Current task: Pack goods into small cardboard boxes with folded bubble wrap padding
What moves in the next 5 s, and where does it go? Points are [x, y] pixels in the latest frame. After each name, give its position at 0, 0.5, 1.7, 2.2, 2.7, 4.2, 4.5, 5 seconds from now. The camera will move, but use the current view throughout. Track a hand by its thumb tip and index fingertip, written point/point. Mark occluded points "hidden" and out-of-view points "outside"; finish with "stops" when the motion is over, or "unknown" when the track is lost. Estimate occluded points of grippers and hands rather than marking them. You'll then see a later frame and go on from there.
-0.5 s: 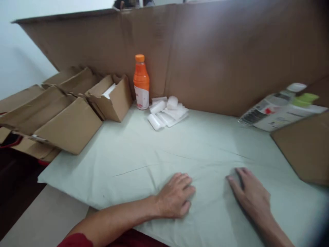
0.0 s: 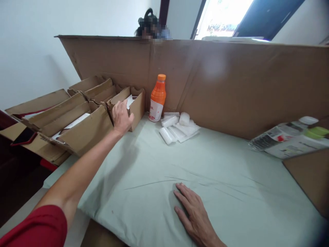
small open cardboard box: [129, 108] [133, 138] [178, 148] [179, 148] [173, 145] [181, 144] stops
bubble wrap sheet: [185, 119] [185, 119] [185, 119] [200, 121] [219, 175] [216, 198] [170, 204] [166, 210]
bubble wrap sheet: hidden hidden hidden [197, 125] [216, 177] [216, 177] [216, 177] [206, 172]
left hand: [132, 115]/[130, 103] [120, 145]/[122, 147] [158, 160]/[151, 154] [157, 160]/[151, 155] [155, 160]/[150, 152] [181, 224]/[175, 184] [160, 225]/[151, 191] [158, 231]/[155, 212]
right hand: [178, 206]/[172, 191] [184, 203]/[181, 188] [206, 143]/[202, 144] [211, 124]/[208, 122] [225, 181]/[223, 168] [248, 193]/[228, 177] [189, 180]/[186, 173] [220, 190]/[212, 181]

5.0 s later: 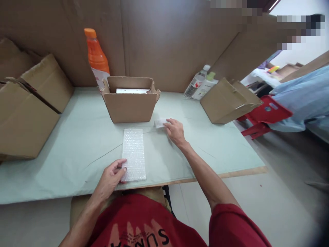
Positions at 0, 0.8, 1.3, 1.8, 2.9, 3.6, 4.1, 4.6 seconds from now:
bubble wrap sheet: [134, 154] [127, 146] [127, 146] [126, 170] [129, 186] [128, 180] [129, 178] [128, 175]
bubble wrap sheet: [161, 123] [151, 144] [136, 142] [133, 144] [135, 152] [136, 143] stops
left hand: [128, 168]/[127, 161] [134, 163]/[130, 145] [126, 157]/[124, 146] [123, 155]/[125, 148] [129, 166]/[130, 159] [128, 158]/[131, 155] [128, 157]/[131, 152] [110, 182]/[124, 168]
right hand: [168, 128]/[163, 125] [158, 129]/[152, 129] [139, 127]/[138, 127] [138, 180]/[135, 174] [144, 147]/[142, 141] [142, 126]/[141, 126] [142, 126]/[141, 127] [148, 174]/[139, 160]

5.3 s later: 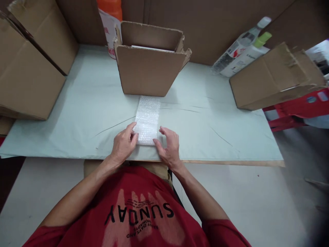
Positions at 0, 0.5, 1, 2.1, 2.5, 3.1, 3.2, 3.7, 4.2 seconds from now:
bubble wrap sheet: [147, 134] [145, 128] [145, 129] [137, 140] [144, 139] [180, 14] outside [132, 36] [128, 45]
bubble wrap sheet: [148, 117] [146, 117] [146, 120] [137, 138] [144, 138] [180, 17] outside [133, 38] [128, 47]
left hand: [135, 134]/[136, 123] [136, 141]/[143, 131] [137, 138]/[139, 129] [139, 142]/[130, 126] [143, 143]/[136, 125] [119, 39]/[113, 32] [123, 31]/[115, 25] [116, 43]/[116, 34] [116, 44]/[118, 33]
right hand: [154, 139]/[156, 128] [151, 138]/[146, 136] [149, 142]/[144, 136] [144, 145]/[145, 135] [148, 133]/[149, 132] [182, 15]/[184, 23] outside [135, 37]/[136, 31] [128, 53]/[128, 46]

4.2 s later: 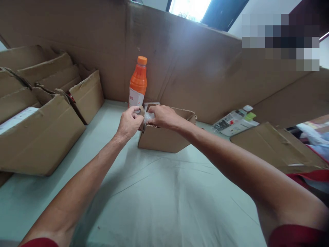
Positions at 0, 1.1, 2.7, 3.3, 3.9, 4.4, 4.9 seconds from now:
small open cardboard box: [166, 130] [205, 148] outside [306, 208] stops
small open cardboard box: [41, 135] [41, 135] [41, 135] [41, 135] [33, 139] [139, 196] [134, 196]
bubble wrap sheet: [149, 117] [176, 132] hidden hidden hidden hidden hidden
bubble wrap sheet: [149, 117] [176, 132] hidden hidden hidden hidden hidden
left hand: [142, 119]/[144, 110] [172, 153]/[168, 136] [200, 206]/[202, 198] [137, 197]/[144, 186] [26, 149]/[39, 128] unknown
right hand: [149, 123]/[148, 116] [207, 163]/[209, 157] outside [171, 220]/[166, 210] [155, 218]/[151, 209] [193, 204]/[190, 190] outside/[179, 231]

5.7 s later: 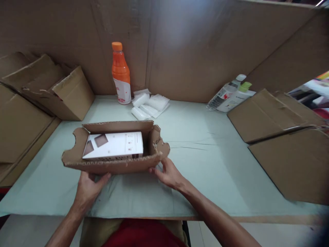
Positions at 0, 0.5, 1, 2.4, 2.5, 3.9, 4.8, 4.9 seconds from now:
small open cardboard box: [117, 148] [115, 130] [116, 130] [121, 122] stops
bubble wrap sheet: [140, 114] [155, 110] [157, 102] [170, 167] [170, 167] [167, 173] stops
left hand: [110, 170]/[98, 160] [117, 151]/[103, 146] [116, 150]/[104, 145] [112, 141]/[104, 134] [108, 146]/[97, 136] [159, 176]/[160, 168] [151, 183]/[155, 172] [152, 182]/[155, 173]
right hand: [149, 167]/[147, 153] [163, 116]/[159, 114] [163, 100]/[162, 100] [151, 141]/[148, 127] [163, 133]/[162, 126] [188, 170]/[183, 166] [168, 197]/[164, 187] [166, 195]/[161, 187]

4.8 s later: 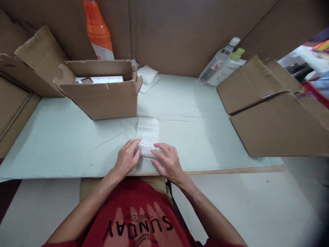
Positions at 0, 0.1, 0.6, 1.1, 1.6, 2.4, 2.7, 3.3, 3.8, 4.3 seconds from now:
bubble wrap sheet: [148, 137] [148, 136] [147, 142] [145, 150] [137, 153] [138, 149] [141, 148] [133, 63] [124, 71] [124, 76]
left hand: [138, 148]/[142, 140] [139, 147]/[142, 140] [139, 146]/[142, 140] [138, 151]/[139, 144] [135, 154]/[128, 141] [136, 153]/[134, 132] [141, 155]/[137, 136] [111, 125]/[111, 118] [113, 128]/[115, 124] [114, 131]/[118, 126]
right hand: [153, 157]/[149, 151] [151, 157]/[147, 151] [149, 159]/[147, 151] [150, 156]/[149, 149] [146, 155]/[143, 150] [142, 154]/[141, 145] [143, 151]/[143, 144] [144, 60]/[146, 60] [133, 74]/[134, 70] [130, 79]/[134, 80]

